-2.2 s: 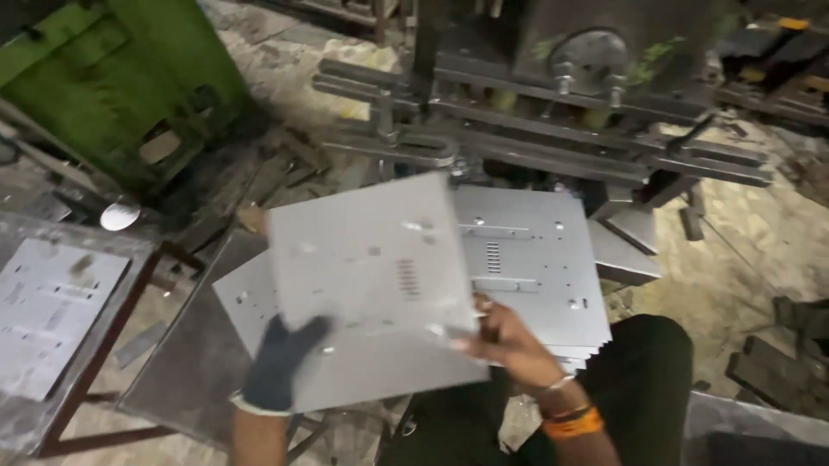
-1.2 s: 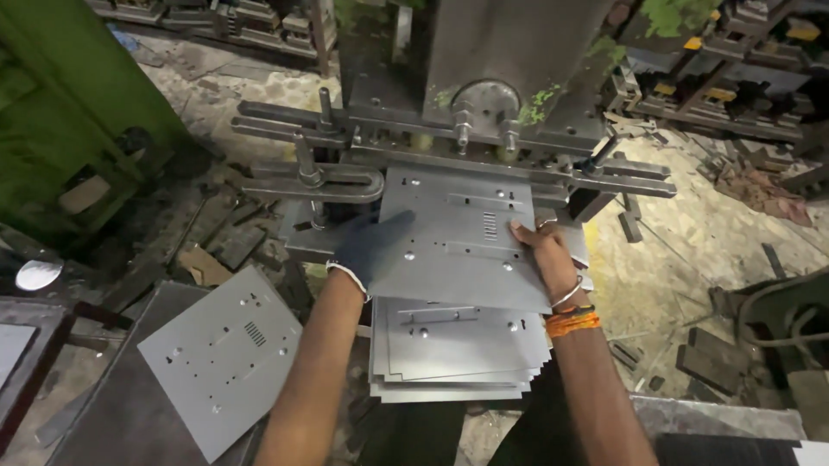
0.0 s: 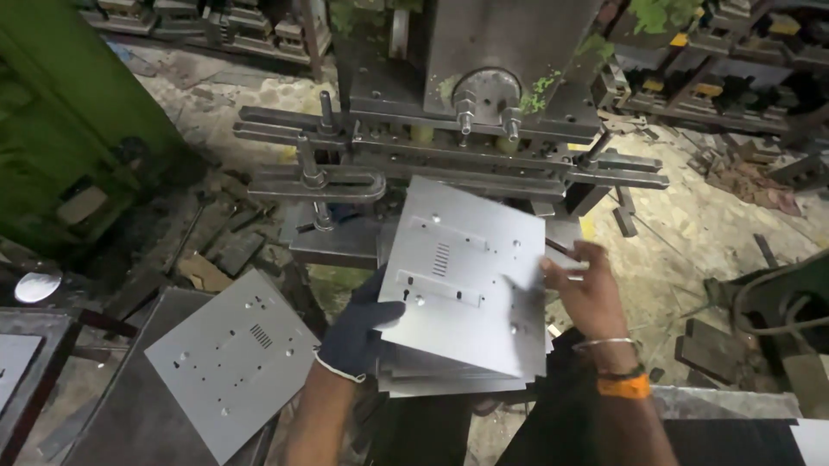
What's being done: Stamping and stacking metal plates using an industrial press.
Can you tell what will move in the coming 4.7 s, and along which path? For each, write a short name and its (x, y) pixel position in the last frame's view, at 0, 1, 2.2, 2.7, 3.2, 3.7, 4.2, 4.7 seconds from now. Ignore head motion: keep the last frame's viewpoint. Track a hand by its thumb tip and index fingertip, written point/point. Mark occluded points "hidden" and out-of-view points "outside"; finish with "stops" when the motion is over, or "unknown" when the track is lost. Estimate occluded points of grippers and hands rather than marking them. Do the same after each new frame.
perforated square metal plate: (466, 276) (458, 229) (446, 314) stops
perforated square metal plate: (233, 362) (233, 362) (215, 371) (227, 367) (217, 349) (416, 313) (455, 236) (457, 232)
left hand: (399, 309)/(411, 262) (343, 290)/(347, 269) (202, 413)/(184, 421) (192, 410)/(181, 412) (182, 408)/(185, 408) (360, 321)/(368, 301) (403, 217)/(409, 214) (402, 215)/(405, 212)
right hand: (547, 263)/(574, 248) (519, 231)/(518, 229) (267, 367)/(294, 364) (279, 381)/(305, 375) (268, 368)/(271, 356) (485, 309)/(488, 293) (518, 228)/(515, 229) (517, 223)/(516, 228)

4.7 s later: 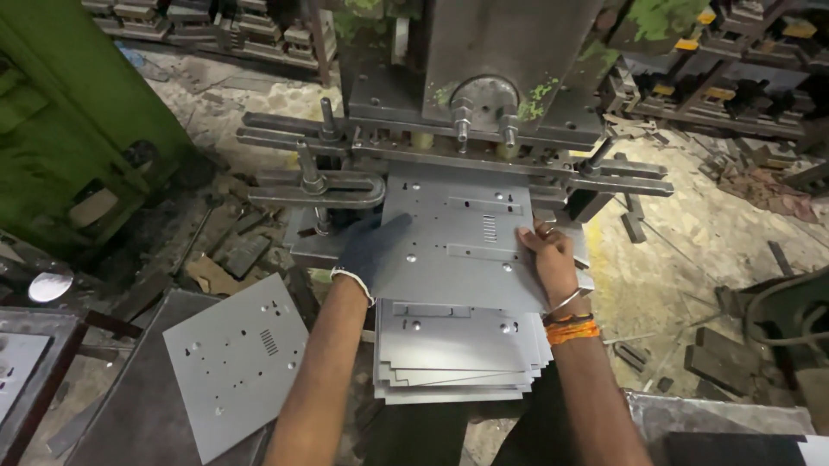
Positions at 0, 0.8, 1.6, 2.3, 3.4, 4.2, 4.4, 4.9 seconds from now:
perforated square metal plate: (460, 239) (452, 308) (467, 256) (452, 262) (467, 329) stops
perforated square metal plate: (238, 364) (238, 364) (238, 364) (238, 364) (226, 373) (383, 330) (454, 276) (460, 237)
left hand: (405, 222)/(408, 218) (359, 255)/(410, 245) (417, 233)/(424, 230) (334, 282)/(345, 281) (220, 410)/(185, 424) (321, 356)/(329, 325) (396, 280)/(402, 262) (398, 228)/(404, 227)
right hand: (521, 231)/(521, 236) (474, 272)/(471, 232) (531, 243)/(528, 245) (518, 244)/(518, 242) (278, 389)/(290, 368) (455, 342)/(461, 323) (522, 283)/(528, 294) (519, 237)/(520, 241)

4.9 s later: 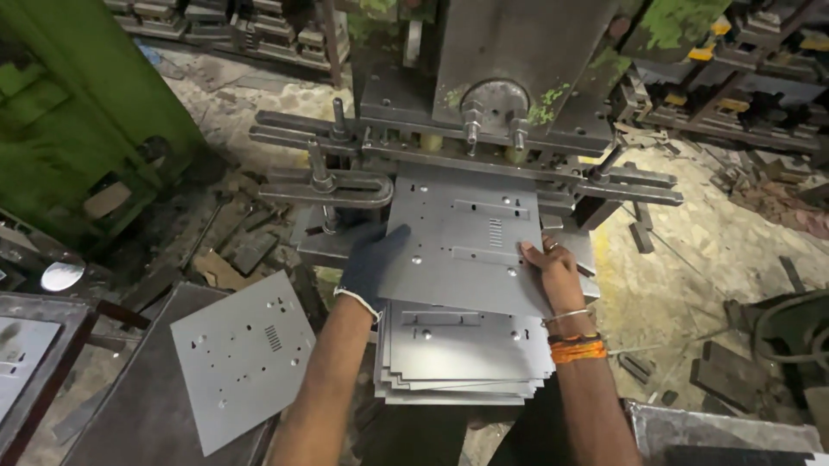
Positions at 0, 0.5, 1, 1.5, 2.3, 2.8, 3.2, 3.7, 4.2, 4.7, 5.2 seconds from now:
perforated square metal plate: (466, 241) (466, 240) (433, 311) (467, 279) (462, 254) (465, 268) (462, 302) stops
perforated square metal plate: (244, 360) (244, 360) (244, 360) (244, 360) (244, 360) (244, 360) (241, 351) (228, 356) (223, 347) (237, 362) (472, 248)
left hand: (404, 230)/(410, 229) (405, 226)/(410, 224) (382, 282)/(404, 270) (408, 293)/(421, 273) (374, 257)/(380, 245) (291, 309)/(310, 308) (210, 380)/(182, 382) (210, 407)/(191, 407) (205, 417)/(205, 394) (198, 407)/(206, 383) (421, 248)/(426, 243)
right hand: (526, 244)/(527, 248) (520, 242)/(519, 242) (468, 275)/(472, 226) (521, 278)/(546, 258) (518, 247)/(513, 242) (517, 259)/(518, 238) (315, 350)/(315, 326) (267, 383)/(279, 370) (248, 401)/(288, 364) (305, 408)/(313, 386) (542, 255)/(537, 250)

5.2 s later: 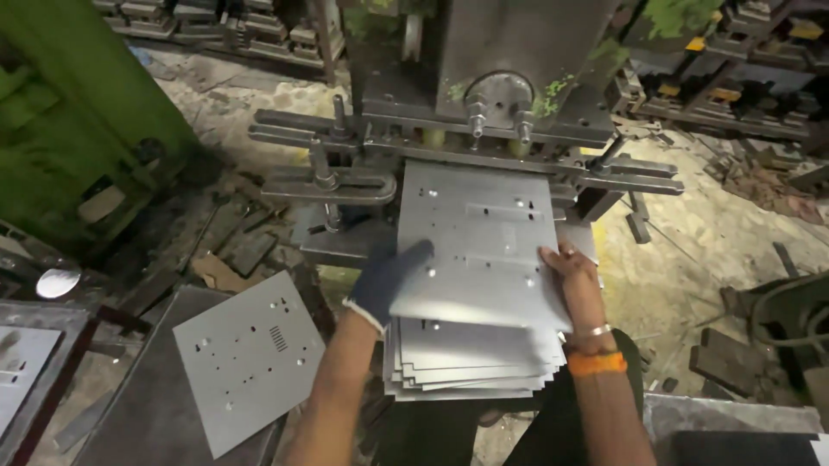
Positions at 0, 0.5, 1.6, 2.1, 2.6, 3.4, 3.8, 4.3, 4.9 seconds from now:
perforated square metal plate: (477, 246) (477, 231) (500, 302) (484, 241) (474, 250) (479, 318) stops
perforated square metal plate: (249, 361) (249, 361) (249, 361) (249, 361) (249, 361) (249, 361) (255, 353) (235, 339) (467, 268)
left hand: (428, 248)/(431, 242) (420, 222)/(426, 220) (452, 312)/(460, 278) (429, 232)/(434, 226) (393, 222)/(400, 220) (286, 323)/(291, 320) (236, 399)/(192, 411) (205, 390)/(209, 400) (409, 288)/(416, 265)
right hand: (545, 251)/(540, 245) (536, 233)/(532, 229) (473, 289)/(491, 226) (543, 243)/(538, 236) (535, 244)/(537, 247) (486, 279)/(485, 263) (307, 360)/(316, 354) (284, 363)/(288, 350) (534, 280)/(533, 262)

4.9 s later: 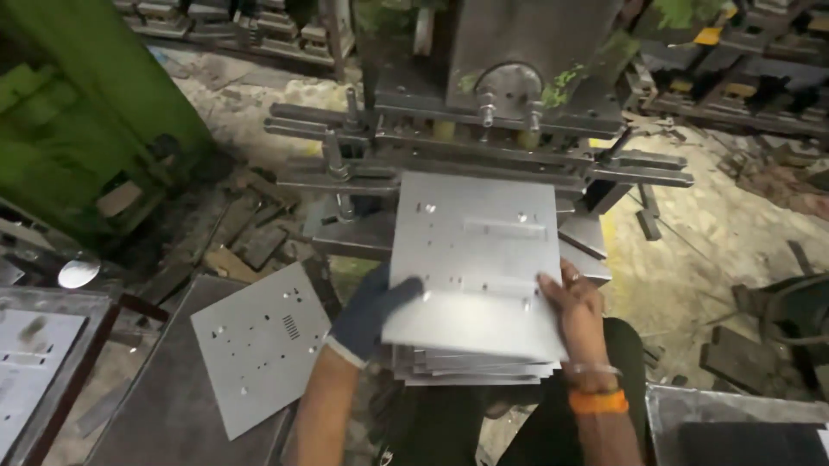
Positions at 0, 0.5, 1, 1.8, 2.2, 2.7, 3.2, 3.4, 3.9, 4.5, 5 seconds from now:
perforated square metal plate: (475, 265) (486, 223) (492, 226) (490, 295) (501, 227) (486, 234) (488, 236) (490, 286) stops
perforated square metal plate: (259, 348) (259, 348) (259, 348) (259, 348) (259, 348) (259, 348) (259, 348) (259, 348) (286, 331) (277, 331) (272, 327)
left hand: (417, 285)/(424, 263) (427, 219)/(431, 217) (426, 218)/(427, 208) (458, 305)/(463, 285) (446, 208)/(460, 203) (420, 206)/(429, 203) (413, 248)/(413, 242) (351, 263)/(344, 265) (278, 371)/(233, 384) (266, 363)/(235, 379) (264, 363)/(241, 377)
right hand: (542, 278)/(541, 260) (548, 227)/(557, 235) (540, 221)/(549, 213) (488, 288)/(512, 218) (565, 239)/(567, 249) (542, 238)/(543, 234) (540, 240)/(546, 234) (546, 244)/(558, 215) (332, 351)/(347, 331) (324, 344)/(345, 337) (314, 354)/(325, 336)

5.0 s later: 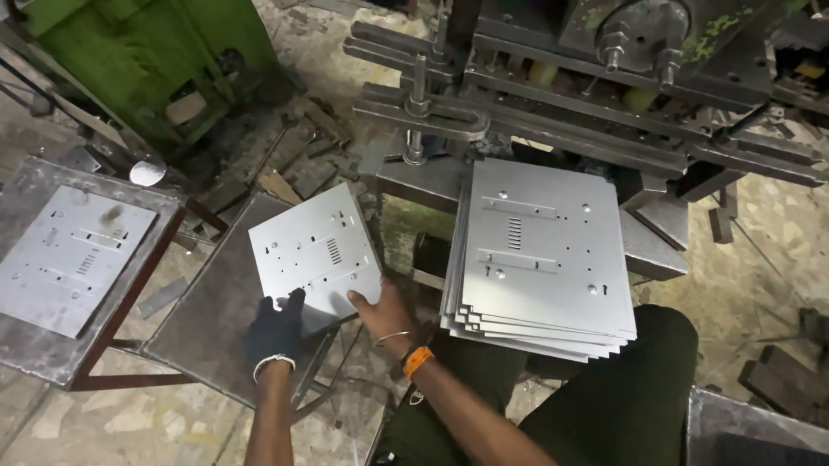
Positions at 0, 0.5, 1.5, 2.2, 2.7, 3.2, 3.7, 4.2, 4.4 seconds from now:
perforated square metal plate: (316, 259) (309, 258) (570, 180) (560, 181) (549, 251) (572, 182) (552, 180) (549, 190) (545, 223)
left hand: (300, 292)/(275, 300) (292, 295)/(266, 300) (523, 159)/(527, 160) (502, 157)/(509, 156) (510, 222)/(522, 225) (523, 160)/(525, 163) (499, 146)/(504, 147) (425, 173)/(432, 172) (373, 200)/(382, 198)
right hand: (350, 293)/(362, 277) (351, 290)/(361, 276) (633, 196)/(630, 204) (610, 186)/(629, 186) (536, 228)/(562, 192) (651, 201)/(644, 184) (629, 197)/(626, 183) (625, 205)/(627, 193) (628, 227)/(660, 216)

